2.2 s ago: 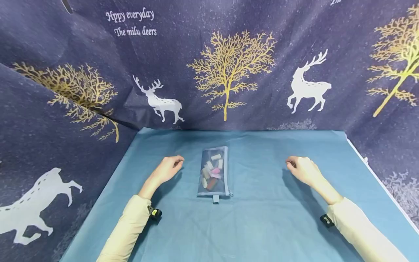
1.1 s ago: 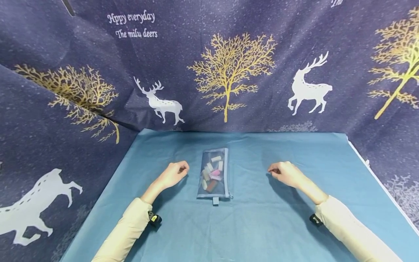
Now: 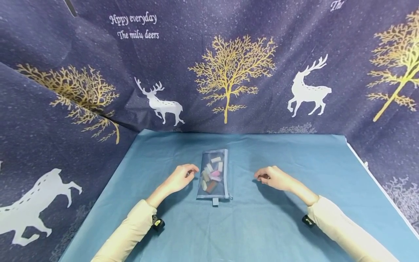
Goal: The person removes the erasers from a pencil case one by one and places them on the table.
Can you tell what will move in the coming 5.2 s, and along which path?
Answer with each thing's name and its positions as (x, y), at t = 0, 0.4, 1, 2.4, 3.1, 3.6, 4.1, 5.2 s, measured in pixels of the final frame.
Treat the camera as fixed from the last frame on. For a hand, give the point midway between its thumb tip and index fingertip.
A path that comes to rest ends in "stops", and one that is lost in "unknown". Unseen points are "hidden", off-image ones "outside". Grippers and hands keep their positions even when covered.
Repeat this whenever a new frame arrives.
left hand: (195, 172) (201, 173) (211, 180) (223, 196) stops
right hand: (257, 179) (252, 182) (246, 187) (232, 194) (229, 196) (232, 198) (231, 195) (230, 192)

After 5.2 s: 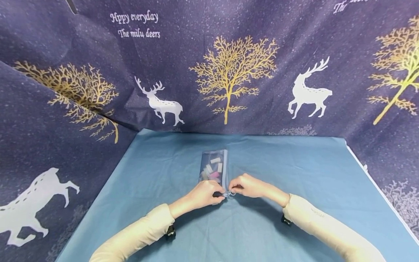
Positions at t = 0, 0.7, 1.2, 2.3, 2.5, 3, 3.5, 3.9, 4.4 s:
right hand: (230, 193) (229, 190) (229, 187) (229, 180) (229, 179) (229, 174) (229, 168) (229, 163) (230, 157)

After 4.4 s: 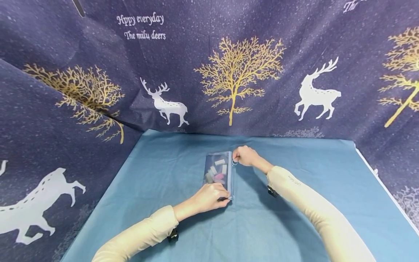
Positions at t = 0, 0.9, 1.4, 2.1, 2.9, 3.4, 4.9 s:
left hand: (229, 200) (228, 201) (228, 201) (231, 199) (233, 200) (233, 199) (231, 177)
right hand: (234, 159) (237, 152) (238, 154) (239, 167) (237, 183) (236, 187) (234, 186)

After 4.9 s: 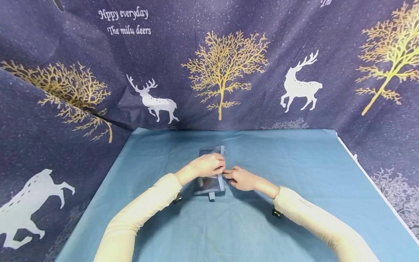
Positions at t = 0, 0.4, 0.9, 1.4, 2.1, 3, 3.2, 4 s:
left hand: (222, 170) (215, 164) (211, 162) stops
right hand: (225, 179) (224, 179) (224, 179) (223, 178) (218, 171) stops

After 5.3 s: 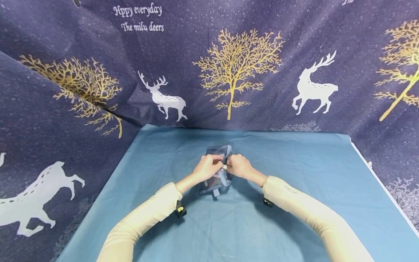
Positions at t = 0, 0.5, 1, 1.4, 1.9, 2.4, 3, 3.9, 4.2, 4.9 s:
white rectangular eraser: (225, 167) (228, 167) (230, 167) (233, 166) (235, 165) (239, 164) (243, 162) (249, 161) (252, 161) (255, 162)
right hand: (228, 171) (230, 170) (232, 170) (235, 169) (238, 167) (242, 166) (245, 164) (251, 163) (254, 163) (258, 163)

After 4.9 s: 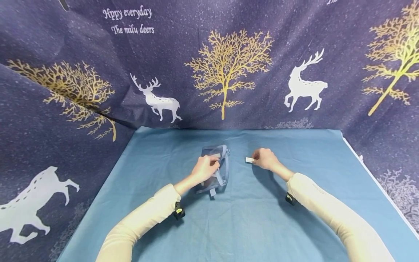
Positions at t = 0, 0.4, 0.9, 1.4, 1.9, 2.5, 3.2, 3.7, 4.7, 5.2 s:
right hand: (252, 161) (253, 162) (253, 163) (252, 163) (252, 158) (248, 158) (245, 161) (244, 163) (240, 164) (238, 166)

